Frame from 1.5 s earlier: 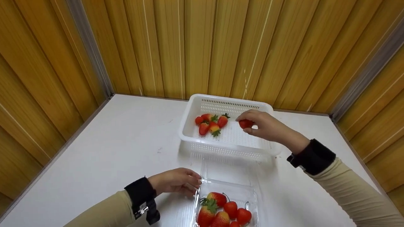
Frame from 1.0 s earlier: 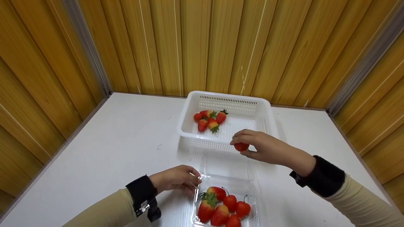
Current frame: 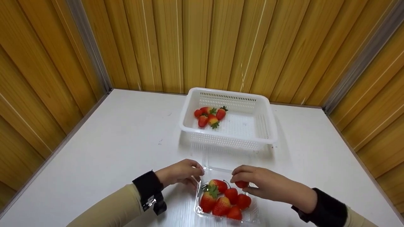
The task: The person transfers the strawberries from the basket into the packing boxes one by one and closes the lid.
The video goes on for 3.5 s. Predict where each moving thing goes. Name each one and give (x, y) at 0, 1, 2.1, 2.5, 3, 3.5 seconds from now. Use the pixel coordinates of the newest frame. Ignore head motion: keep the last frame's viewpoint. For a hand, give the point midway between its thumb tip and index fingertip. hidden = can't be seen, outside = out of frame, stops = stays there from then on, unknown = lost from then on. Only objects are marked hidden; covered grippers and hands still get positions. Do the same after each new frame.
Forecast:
small round red fruit: (242, 183) (242, 203) stops
left hand: (207, 177) (208, 177) (208, 177) (205, 173) (191, 138) (179, 119)
right hand: (241, 191) (243, 211) (243, 213) (251, 207) (241, 135) (235, 101)

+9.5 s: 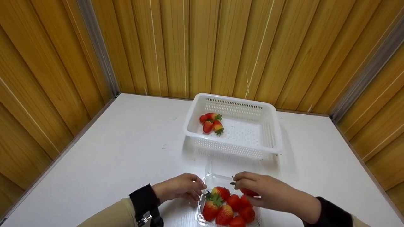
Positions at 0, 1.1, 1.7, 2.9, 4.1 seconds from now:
red strawberry with dark leaves: (249, 191) hidden hidden (237, 208) (236, 206)
left hand: (208, 191) (209, 191) (209, 192) (207, 190) (186, 126)
right hand: (244, 197) (234, 217) (234, 216) (236, 212) (245, 108)

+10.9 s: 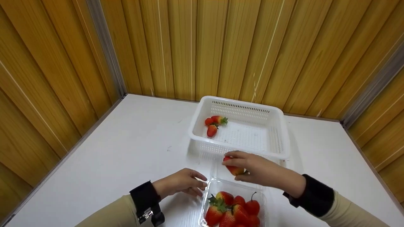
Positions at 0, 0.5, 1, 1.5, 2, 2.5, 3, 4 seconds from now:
red and yellow strawberry with green leaves: (234, 166) (223, 209) (216, 217) (214, 220) stops
left hand: (210, 186) (211, 196) (210, 196) (209, 196) (208, 196) (208, 195) (208, 194) (192, 140)
right hand: (232, 174) (222, 216) (216, 224) outside outside (210, 226) (219, 225) (237, 123)

